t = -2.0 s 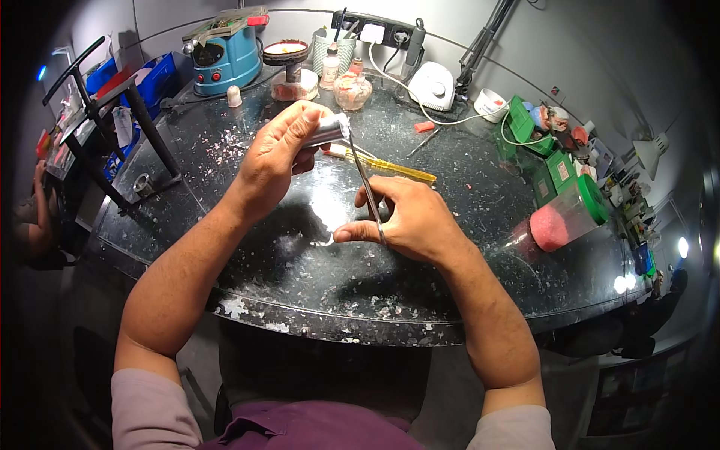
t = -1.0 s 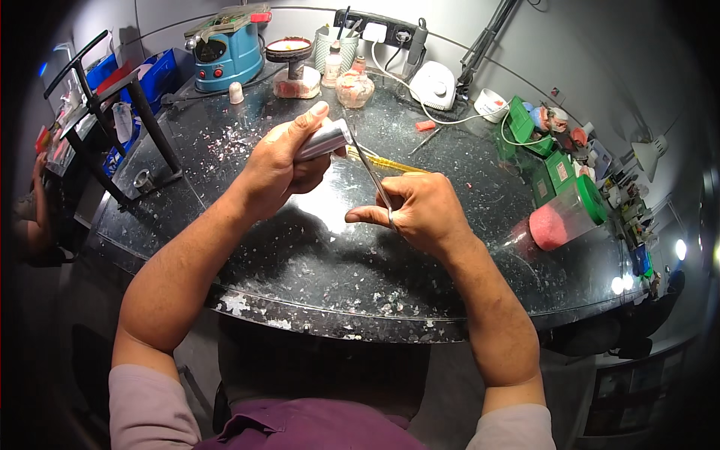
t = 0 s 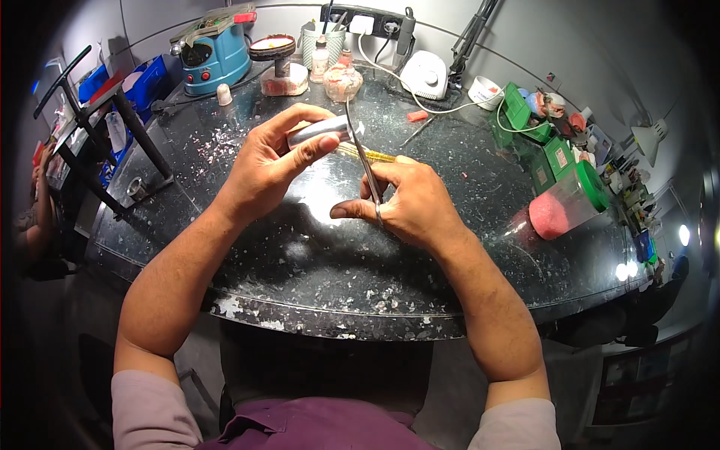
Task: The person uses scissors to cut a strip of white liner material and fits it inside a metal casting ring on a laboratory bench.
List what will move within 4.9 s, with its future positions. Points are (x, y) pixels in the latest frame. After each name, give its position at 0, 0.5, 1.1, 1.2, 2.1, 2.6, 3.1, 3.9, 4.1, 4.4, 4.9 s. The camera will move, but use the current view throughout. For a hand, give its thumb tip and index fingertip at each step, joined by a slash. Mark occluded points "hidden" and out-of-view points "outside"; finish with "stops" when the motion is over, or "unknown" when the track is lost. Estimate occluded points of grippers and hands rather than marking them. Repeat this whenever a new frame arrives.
silver metal tube (casting ring): (319, 132) (315, 122) (320, 121) (321, 123) (322, 124) (315, 126) (325, 139) (314, 125) (316, 122) (317, 122) (333, 147)
left hand: (336, 141)/(336, 124) (311, 114)/(323, 125) (331, 135)/(330, 111) (333, 138)/(331, 112) (311, 110)/(324, 134) (334, 142)/(329, 110) (344, 160)/(342, 124) (330, 134)/(332, 116) (313, 116)/(324, 123) (305, 110)/(318, 123) (329, 138)/(338, 146)
right hand: (334, 218)/(382, 194) (337, 216)/(388, 205) (330, 216)/(370, 186) (330, 219)/(370, 186) (340, 212)/(387, 198) (328, 228)/(364, 187) (330, 231)/(362, 164) (343, 206)/(383, 192) (342, 211)/(383, 197) (331, 226)/(371, 199) (328, 236)/(366, 195)

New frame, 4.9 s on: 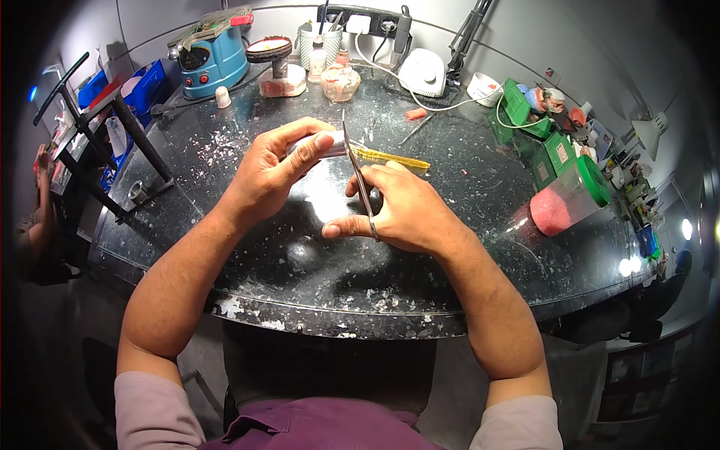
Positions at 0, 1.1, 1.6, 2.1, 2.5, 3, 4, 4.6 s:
silver metal tube (casting ring): (330, 146) (313, 122) (322, 139) (313, 128) (317, 123) (322, 132) (304, 128) (313, 124)
left hand: (326, 138)/(336, 145) (331, 133)/(324, 111) (340, 156)/(336, 122) (327, 135)/(328, 120) (308, 113)/(318, 135) (317, 121)/(325, 133) (320, 123)/(316, 128) (326, 138)/(322, 109)
right hand: (327, 236)/(365, 194) (330, 220)/(371, 201) (328, 223)/(368, 195) (336, 212)/(385, 201) (338, 212)/(388, 205) (322, 231)/(365, 202) (328, 217)/(375, 211) (326, 218)/(362, 204)

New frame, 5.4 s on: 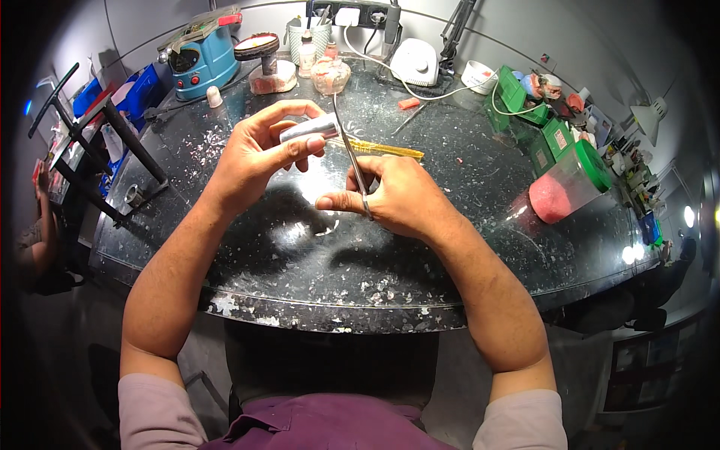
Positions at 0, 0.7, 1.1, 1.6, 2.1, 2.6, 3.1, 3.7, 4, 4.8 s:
silver metal tube (casting ring): (309, 129) (306, 122) (303, 125) (272, 131) (272, 142) (290, 133) (306, 114) (323, 130) (318, 126) (308, 120)
steel scissors: (350, 152) (349, 155) (356, 144) (352, 146) (360, 136) (358, 139) (343, 155) (353, 153) (354, 151) (361, 153)
left hand: (319, 140)/(321, 115) (295, 108)/(304, 131) (294, 108)/(311, 112) (264, 105)/(283, 125) (274, 117)/(281, 139) (276, 105)/(295, 108) (288, 104)/(307, 102) (324, 135)/(332, 120) (320, 132)/(320, 113) (324, 131)/(323, 109)
right hand: (320, 208)/(363, 193) (323, 201)/(373, 203) (342, 153)/(346, 203) (415, 94)/(335, 184) (418, 97)/(333, 179) (340, 162)/(331, 190) (313, 217)/(345, 190) (317, 203)/(347, 184) (325, 202)/(348, 180) (325, 207)/(348, 167)

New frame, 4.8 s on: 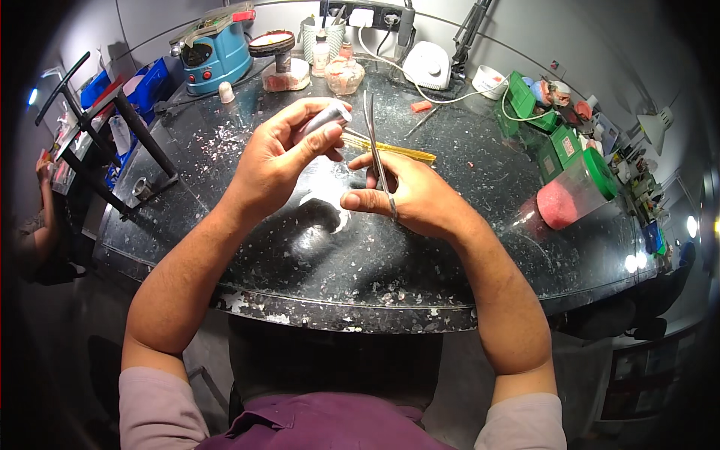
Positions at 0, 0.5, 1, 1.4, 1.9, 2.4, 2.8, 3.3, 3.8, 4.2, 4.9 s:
silver metal tube (casting ring): (325, 119) (314, 112) (311, 114) (323, 127) (315, 119) (287, 131) (285, 136) (318, 117) (329, 126) (330, 137) (326, 141)
left hand: (341, 131)/(340, 109) (330, 122)/(324, 101) (332, 125)/(315, 96) (334, 141)/(330, 112) (325, 126)/(334, 116) (274, 119)/(297, 125) (273, 113)/(286, 133) (306, 117)/(331, 110) (344, 143)/(331, 113) (348, 156)/(343, 120) (346, 153)/(338, 126)
right hand: (340, 207)/(360, 167) (337, 215)/(363, 174) (335, 218)/(364, 177) (335, 218)/(360, 173) (334, 221)/(364, 172) (331, 223)/(360, 172) (332, 226)/(362, 175) (333, 221)/(366, 179) (340, 214)/(367, 167) (349, 232)/(375, 161) (345, 223)/(381, 171)

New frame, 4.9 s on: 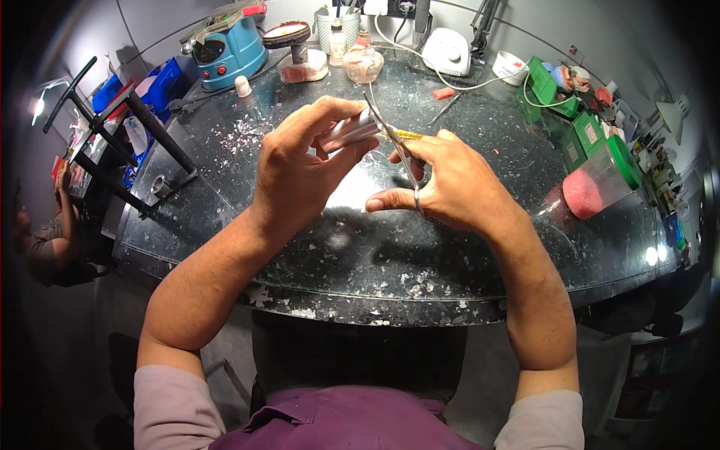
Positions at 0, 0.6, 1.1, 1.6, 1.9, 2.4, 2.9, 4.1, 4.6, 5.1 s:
silver metal tube (casting ring): (350, 129) (345, 117) (347, 116) (349, 122) (347, 113) (351, 110) (350, 125) (347, 146) (339, 134) (335, 126)
left hand: (371, 141)/(362, 113) (360, 130)/(359, 100) (365, 133)/(360, 98) (369, 140)/(364, 106) (369, 129)/(362, 107) (348, 111)/(360, 114) (351, 123)/(367, 129) (350, 122)/(368, 150) (338, 104)/(364, 146) (329, 97)/(351, 116)
right hand: (372, 213)/(407, 159) (384, 191)/(427, 176) (376, 206)/(406, 166) (374, 210)/(413, 165) (381, 194)/(425, 175) (371, 211)/(409, 177) (374, 217)/(415, 173) (369, 230)/(401, 173) (374, 207)/(413, 177) (371, 199)/(416, 185)

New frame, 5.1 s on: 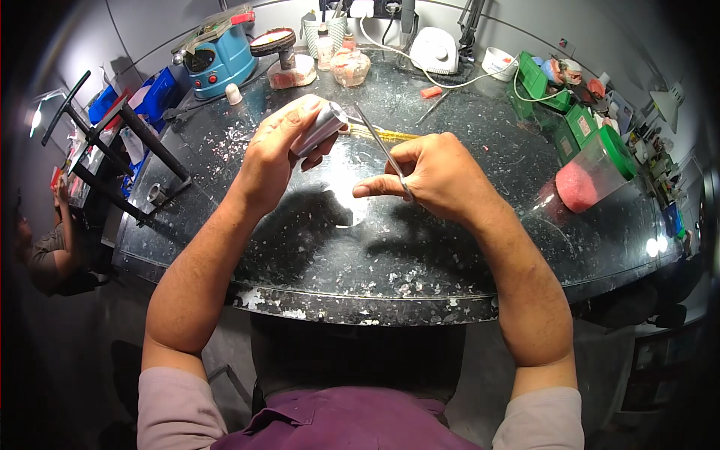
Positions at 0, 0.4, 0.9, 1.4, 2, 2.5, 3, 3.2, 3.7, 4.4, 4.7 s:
silver metal tube (casting ring): (319, 129) (336, 137) (340, 137) (330, 134) (324, 114) (335, 129) (329, 123) (320, 118) (315, 114) (331, 127) (329, 114)
left hand: (312, 102)/(336, 119) (330, 114)/(345, 123) (337, 118)/(351, 124) (324, 106)/(344, 124) (343, 119)/(340, 103) (361, 145)/(353, 113) (354, 134)/(345, 115) (344, 121)/(339, 113) (340, 114)/(331, 94) (358, 139)/(348, 118) (336, 110)/(344, 114)
right hand: (358, 200)/(405, 185) (353, 221)/(394, 175) (359, 217)/(399, 172) (365, 196)/(409, 170) (355, 207)/(390, 180) (354, 220)/(388, 169) (358, 197)/(407, 173) (362, 194)/(411, 175) (354, 198)/(403, 185) (354, 210)/(397, 174) (358, 197)/(406, 175)

